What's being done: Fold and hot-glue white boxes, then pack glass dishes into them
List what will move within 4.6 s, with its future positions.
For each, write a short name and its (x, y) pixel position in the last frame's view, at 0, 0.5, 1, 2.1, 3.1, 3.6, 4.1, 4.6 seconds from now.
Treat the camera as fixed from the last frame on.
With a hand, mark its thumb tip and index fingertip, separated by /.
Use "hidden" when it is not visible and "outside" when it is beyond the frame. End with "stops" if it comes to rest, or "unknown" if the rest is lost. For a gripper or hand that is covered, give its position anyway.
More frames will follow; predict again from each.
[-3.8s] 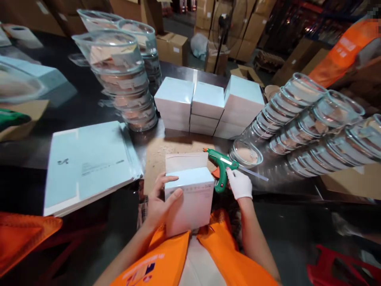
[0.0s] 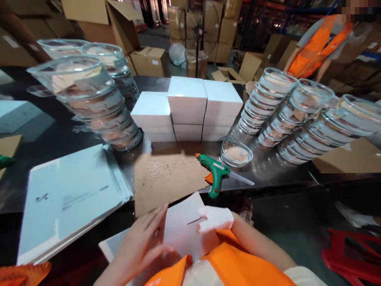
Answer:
green hot glue gun: (215, 171) (215, 171) (215, 171) (210, 197) (212, 169) stops
white cardboard box: (173, 230) (181, 202) (191, 210) (186, 196) (185, 208) (185, 214) (159, 205) (170, 193)
right hand: (188, 233)/(187, 235) (200, 220)/(206, 180) (208, 193)/(214, 182) (203, 208)/(206, 204) (217, 171)/(217, 177) (213, 199)/(197, 188) (205, 204)/(204, 185) (200, 207)/(202, 199)

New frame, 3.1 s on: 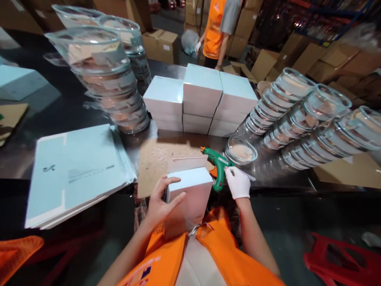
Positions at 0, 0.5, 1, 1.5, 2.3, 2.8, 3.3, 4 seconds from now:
white cardboard box: (188, 197) (189, 202) (164, 190) (177, 181) (179, 164) (191, 174) (176, 165) (170, 167)
round glass dish: (241, 152) (241, 152) (241, 152) (241, 152) (232, 161) (221, 172) (176, 163) hidden
left hand: (182, 191)/(178, 182) (180, 192)/(169, 177) (144, 179)/(137, 176) (175, 186)/(179, 165) (182, 188)/(166, 147) (187, 195)/(177, 154) (158, 187)/(162, 175) (166, 183)/(156, 173)
right hand: (222, 166)/(221, 172) (219, 192)/(202, 180) (210, 195)/(208, 177) (205, 198)/(206, 190) unknown

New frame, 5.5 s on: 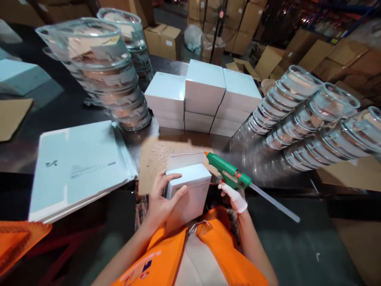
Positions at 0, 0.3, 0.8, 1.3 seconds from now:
green hot glue gun: (228, 171) (222, 161) (221, 157) (221, 157)
white cardboard box: (188, 193) (188, 194) (194, 203) (187, 202)
right hand: (219, 178)/(217, 179) (222, 161)/(218, 171) (217, 172)/(206, 165) (200, 185)/(196, 180)

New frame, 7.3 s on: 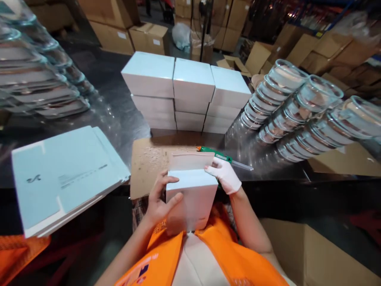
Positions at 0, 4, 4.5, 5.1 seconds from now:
white cardboard box: (190, 199) (179, 176) (186, 169) (171, 178)
round glass dish: (363, 116) hidden (185, 171) hidden
left hand: (179, 193)/(174, 184) (174, 202)/(165, 164) (169, 198)/(157, 170) (157, 197)/(138, 179)

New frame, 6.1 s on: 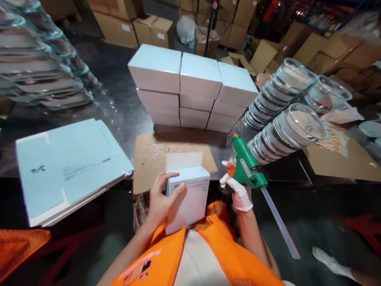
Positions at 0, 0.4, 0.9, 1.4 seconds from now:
green hot glue gun: (246, 164) (204, 190) (217, 178) (217, 160)
white cardboard box: (187, 196) (191, 189) (187, 192) (180, 194)
left hand: (181, 183)/(177, 177) (189, 186)/(185, 179) (185, 187)/(180, 180) (170, 188)/(164, 180)
right hand: (225, 177)/(225, 170) (198, 200)/(201, 200) (210, 190)/(215, 192) (218, 158)/(221, 170)

